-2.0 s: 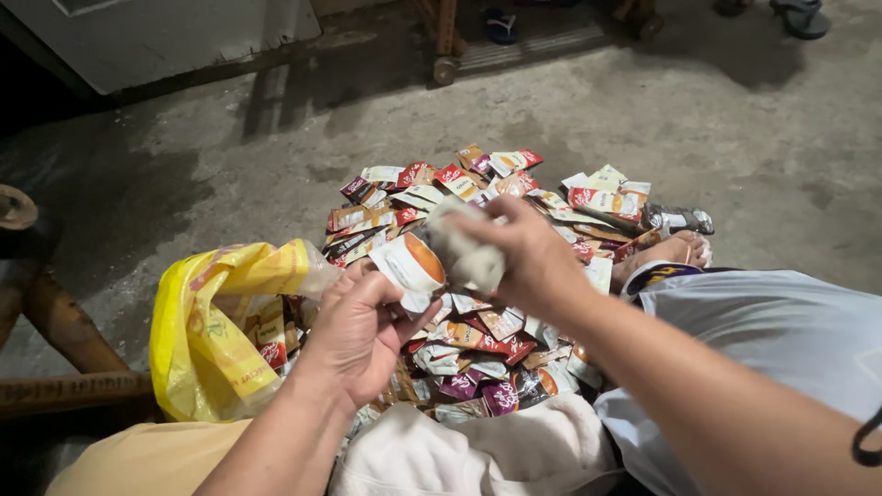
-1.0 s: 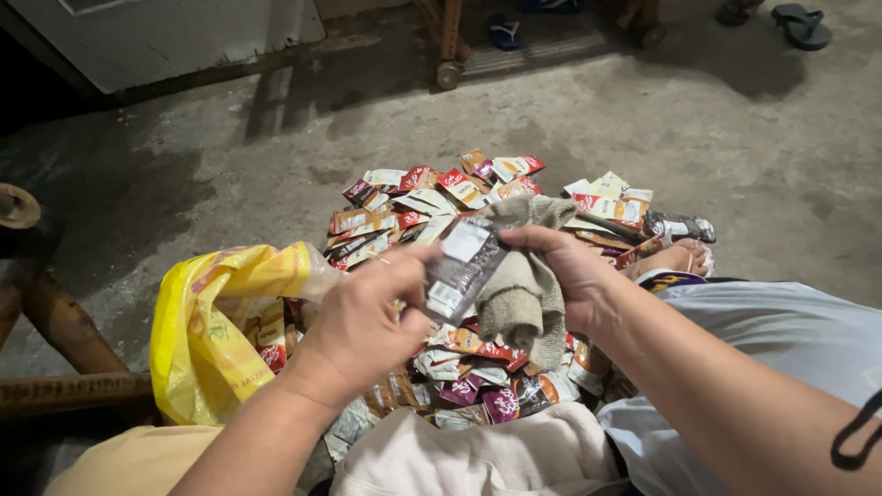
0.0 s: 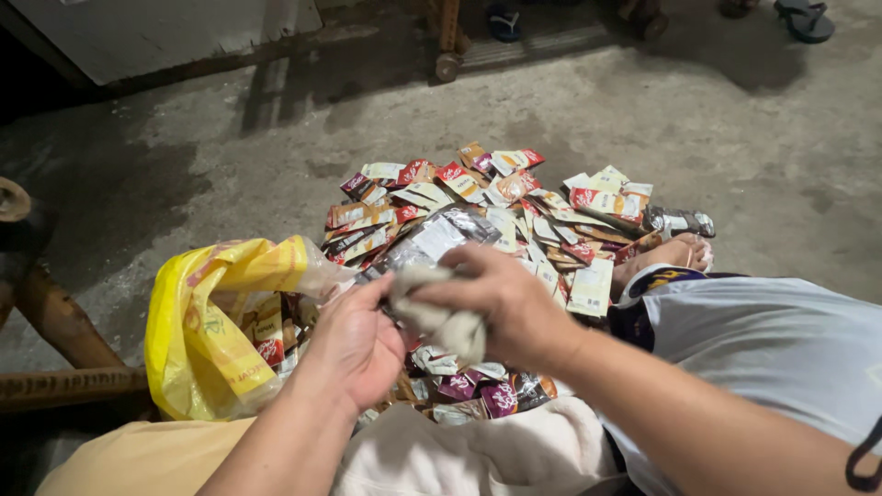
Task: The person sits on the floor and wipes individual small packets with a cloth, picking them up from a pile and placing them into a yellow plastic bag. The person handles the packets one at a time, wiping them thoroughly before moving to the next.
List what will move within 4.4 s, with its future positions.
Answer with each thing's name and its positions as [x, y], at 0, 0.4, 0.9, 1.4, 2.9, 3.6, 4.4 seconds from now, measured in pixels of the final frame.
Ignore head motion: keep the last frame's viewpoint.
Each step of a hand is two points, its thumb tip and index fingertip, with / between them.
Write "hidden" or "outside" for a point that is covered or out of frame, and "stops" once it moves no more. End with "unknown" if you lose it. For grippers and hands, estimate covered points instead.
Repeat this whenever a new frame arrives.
grey-beige cloth: [441, 313] [440, 305] [445, 307] [460, 288] [475, 268] [429, 306] [524, 292]
black and purple Clasico coffee sachet: [430, 251] [437, 245] [422, 258] [417, 273] [409, 273] [410, 267] [438, 262]
left hand: [390, 267]/[410, 264] [405, 288]/[420, 272] [384, 276]/[398, 266] [391, 281]/[398, 272] [374, 290]/[383, 279] [409, 294]/[421, 267] [414, 291]/[423, 262]
right hand: [445, 318]/[425, 293] [457, 321]/[433, 275] [448, 322]/[423, 282] [466, 310]/[447, 267] [477, 301]/[458, 248] [453, 328]/[427, 263] [516, 232]/[495, 248]

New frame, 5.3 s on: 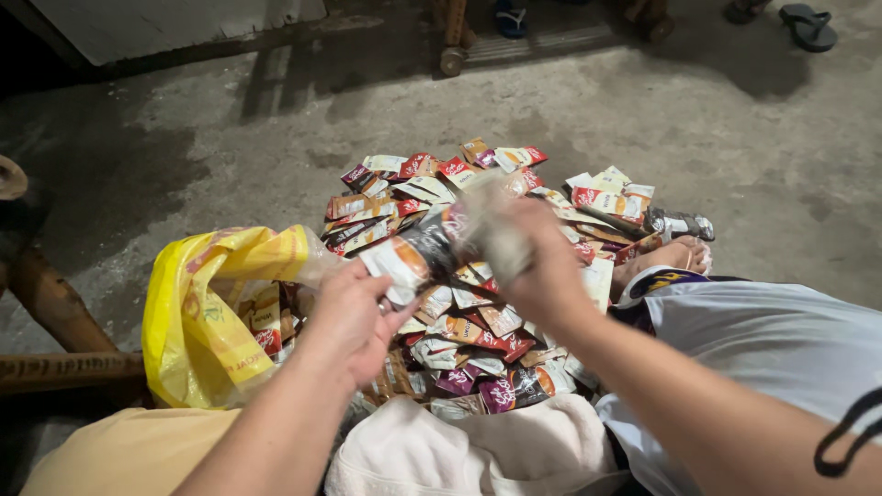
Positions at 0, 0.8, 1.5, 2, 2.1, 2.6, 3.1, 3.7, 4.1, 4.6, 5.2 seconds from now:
grey-beige cloth: [496, 234] [496, 243] [434, 313] [443, 300] [472, 277] [482, 274] [499, 273] [486, 254] [355, 244] [530, 188] [405, 208]
black and purple Clasico coffee sachet: [425, 251] [433, 265] [449, 270] [426, 280] [427, 284] [426, 284] [392, 287] [321, 303] [268, 315] stops
left hand: [391, 273]/[401, 250] [403, 286]/[412, 263] [412, 301]/[426, 275] [411, 301]/[422, 278] [406, 301]/[416, 280] [398, 306]/[407, 284] [362, 313]/[361, 289] [306, 269]/[308, 265] [356, 280]/[334, 185] [338, 302]/[288, 210] [300, 230]/[301, 240]
right hand: [485, 252]/[492, 205] [500, 276]/[482, 224] [451, 334]/[418, 287] [455, 317]/[427, 279] [479, 297]/[454, 257] [485, 299]/[461, 260] [508, 294]/[486, 257] [476, 281]/[479, 240] [386, 264]/[336, 216] [531, 215]/[523, 171] [420, 230]/[415, 189]

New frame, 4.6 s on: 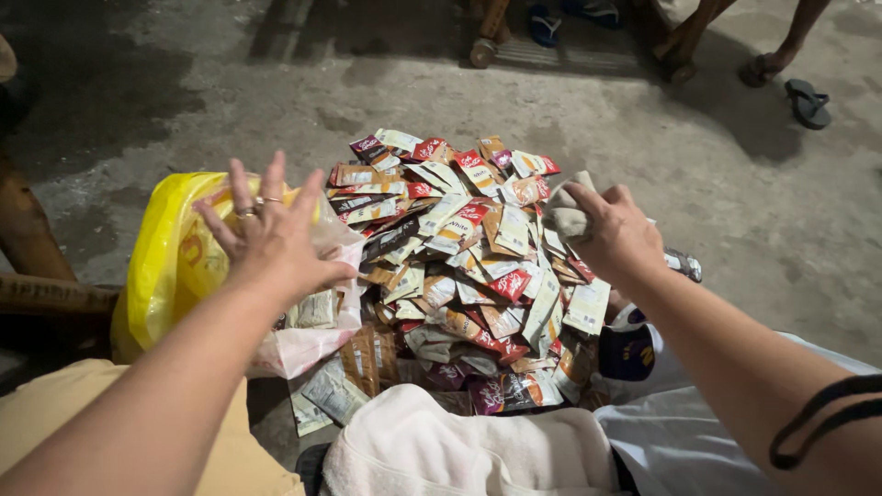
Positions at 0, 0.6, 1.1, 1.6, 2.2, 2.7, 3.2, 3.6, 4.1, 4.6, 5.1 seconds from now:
grey-beige cloth: [571, 207] [448, 199] [406, 237] [586, 307] [566, 162] [587, 213] [552, 209] [567, 186] [355, 252] [581, 269] [542, 297]
left hand: [352, 283]/[317, 173] [326, 197]/[320, 208] [355, 215]/[353, 215] [355, 321]/[345, 323] [328, 183]/[334, 189] [325, 205]/[336, 213] [339, 238]/[336, 246] [344, 205]/[344, 212] [343, 240]/[351, 253] [400, 259]/[400, 266] [438, 245]/[442, 254]
right hand: [567, 234]/[567, 188] [458, 226]/[463, 183] [440, 259]/[425, 220] [563, 320]/[556, 294] [555, 168]/[559, 166] [562, 231]/[570, 210] [546, 239]/[544, 211] [564, 219]/[559, 204] [396, 281]/[383, 239] [569, 279]/[576, 264] [542, 310]/[536, 288]

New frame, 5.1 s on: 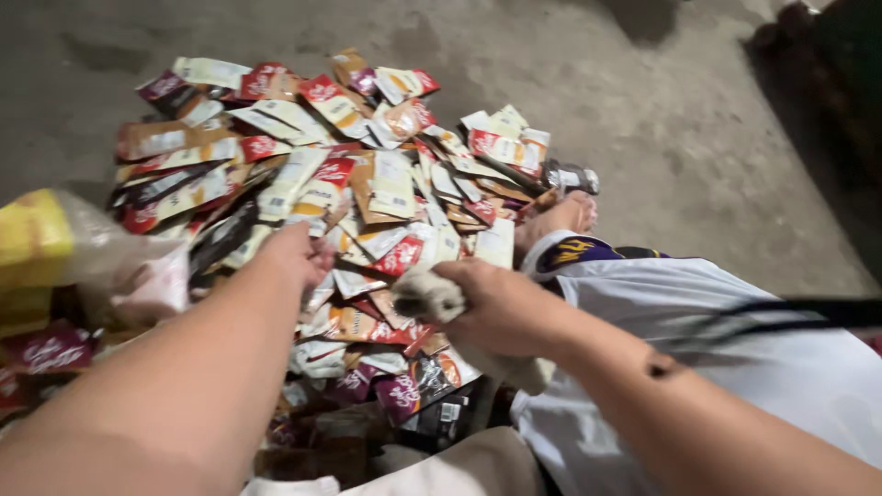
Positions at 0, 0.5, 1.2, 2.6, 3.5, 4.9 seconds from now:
grey-beige cloth: [441, 306] [415, 265] outside [506, 350] [382, 426] [487, 339]
white and red coffee sachet: [318, 196] [333, 283] [421, 325] [428, 329] [389, 308] [385, 335]
left hand: [307, 227]/[317, 237] [278, 281]/[300, 271] [274, 424]/[297, 387] [360, 411]/[393, 343] [335, 428]/[345, 339] [311, 403]/[331, 355]
right hand: [444, 328]/[432, 291] [413, 311]/[404, 253] outside/[374, 448] [483, 311]/[443, 309] [426, 416]/[391, 379] [484, 272]/[456, 270]

